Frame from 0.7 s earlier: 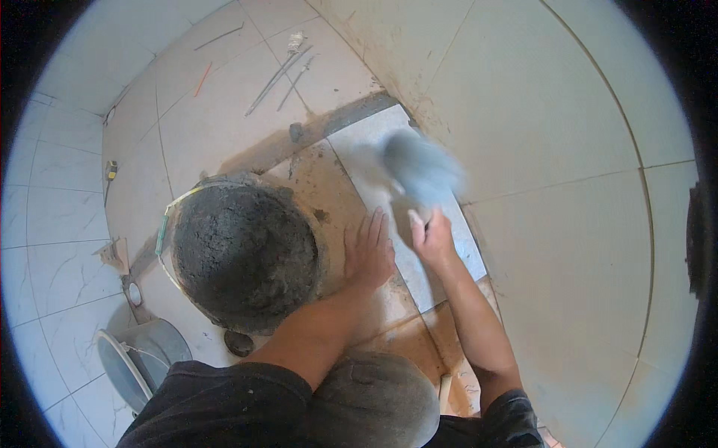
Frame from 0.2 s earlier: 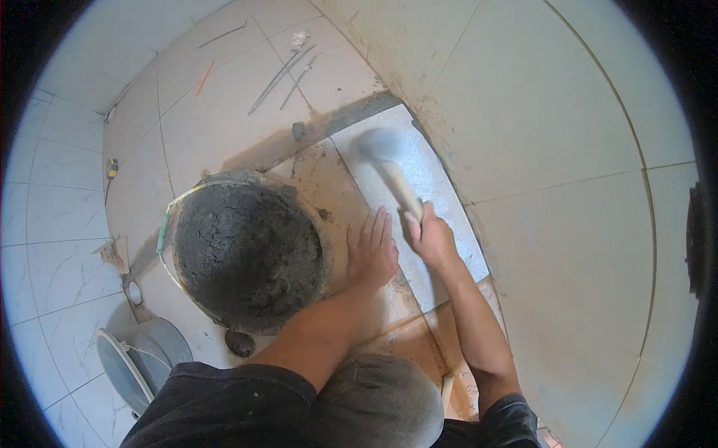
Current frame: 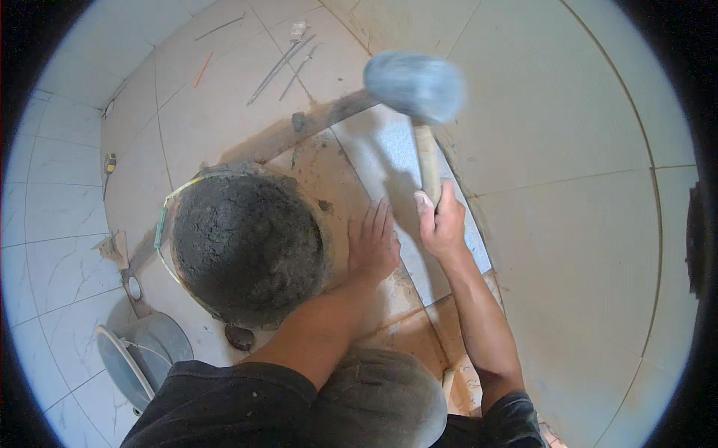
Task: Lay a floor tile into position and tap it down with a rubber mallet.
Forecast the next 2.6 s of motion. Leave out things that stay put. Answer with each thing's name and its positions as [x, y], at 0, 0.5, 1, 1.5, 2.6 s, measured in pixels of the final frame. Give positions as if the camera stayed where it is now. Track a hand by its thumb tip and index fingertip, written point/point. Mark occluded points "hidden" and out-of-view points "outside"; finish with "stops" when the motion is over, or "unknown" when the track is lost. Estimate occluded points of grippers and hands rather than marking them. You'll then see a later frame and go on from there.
rubber mallet with wooden handle: [420, 110] [454, 122] [456, 151] [415, 146] [409, 146]
right hand: [414, 201]/[426, 185] [416, 193]/[428, 187] [417, 197]/[428, 186] [422, 206]/[434, 201] [428, 212]/[440, 209]

